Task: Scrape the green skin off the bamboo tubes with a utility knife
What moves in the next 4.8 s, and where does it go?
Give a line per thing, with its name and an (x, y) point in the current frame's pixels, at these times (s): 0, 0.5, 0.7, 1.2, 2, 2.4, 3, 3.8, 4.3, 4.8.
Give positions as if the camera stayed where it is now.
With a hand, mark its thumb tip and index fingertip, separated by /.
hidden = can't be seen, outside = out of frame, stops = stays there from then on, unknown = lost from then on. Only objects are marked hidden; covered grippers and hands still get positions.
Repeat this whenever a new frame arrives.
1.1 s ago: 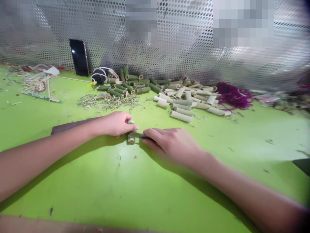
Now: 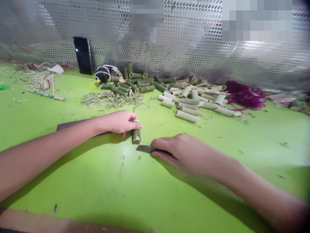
utility knife: (154, 150) (150, 138) (150, 137) (153, 140) (155, 141) (153, 139) (147, 141) (157, 138) (147, 138) (154, 148)
right hand: (152, 150)/(156, 156) (148, 140)/(150, 142) (148, 140)/(151, 142) (149, 142)/(154, 147) (147, 143)/(152, 149) (149, 143)/(154, 149) (145, 143)/(150, 148) (153, 142)/(155, 145) (145, 140)/(150, 143) (152, 149)/(156, 154)

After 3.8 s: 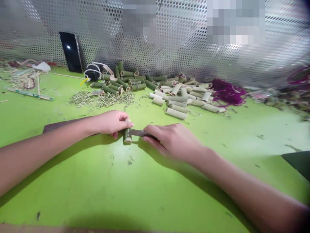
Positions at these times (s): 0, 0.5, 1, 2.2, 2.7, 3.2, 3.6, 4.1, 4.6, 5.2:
utility knife: (147, 135) (138, 135) (145, 144) (144, 137) (142, 136) (143, 134) (142, 134) (147, 134) (141, 134) (150, 133)
right hand: (143, 139)/(146, 141) (135, 138)/(141, 141) (142, 146)/(146, 151) (139, 140)/(145, 145) (136, 140)/(141, 143) (140, 137)/(144, 140) (138, 138)/(141, 142) (144, 137)/(147, 141) (138, 137)/(141, 140) (144, 136)/(149, 141)

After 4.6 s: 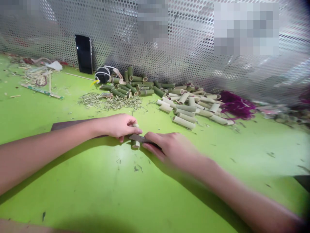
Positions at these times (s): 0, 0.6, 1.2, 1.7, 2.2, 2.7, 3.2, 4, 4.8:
utility knife: (147, 141) (157, 141) (153, 143) (147, 142) (154, 148) (149, 143) (148, 144) (149, 142) (155, 148)
right hand: (145, 144)/(146, 147) (152, 144)/(155, 149) (149, 146)/(151, 150) (144, 144)/(147, 148) (148, 153)/(153, 160) (146, 145)/(147, 150) (146, 147)/(148, 151) (147, 145)/(149, 149) (153, 151)/(156, 157)

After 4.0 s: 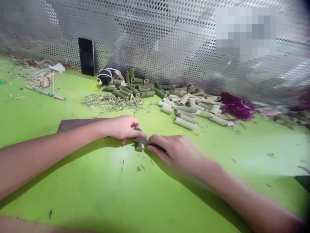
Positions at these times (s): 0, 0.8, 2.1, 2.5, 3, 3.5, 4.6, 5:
utility knife: (151, 143) (157, 149) (151, 147) (153, 145) (151, 144) (157, 151) (156, 149) (153, 144)
right hand: (149, 146)/(151, 150) (156, 152)/(158, 158) (147, 150)/(149, 155) (151, 147)/(153, 151) (148, 146)/(148, 151) (153, 152)/(156, 157) (150, 154)/(155, 160) (150, 145)/(151, 148)

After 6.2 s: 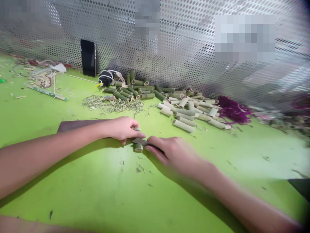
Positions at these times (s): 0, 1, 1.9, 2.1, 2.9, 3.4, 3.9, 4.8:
utility knife: (149, 145) (150, 144) (158, 152) (151, 144) stops
right hand: (147, 146)/(148, 151) (147, 146)/(148, 150) (152, 153)/(158, 160) (149, 145)/(149, 149) (146, 146)/(148, 152) (150, 145)/(151, 149) stops

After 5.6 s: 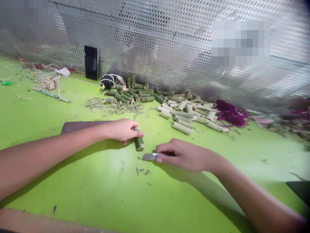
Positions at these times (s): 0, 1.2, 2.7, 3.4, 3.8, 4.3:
utility knife: (159, 157) (161, 149) (152, 146) (148, 147) (150, 157) (150, 146)
right hand: (154, 157)/(163, 165) (152, 151)/(159, 158) (147, 147)/(150, 152) (145, 148)/(144, 150) (146, 156)/(151, 164) (146, 147)/(147, 151)

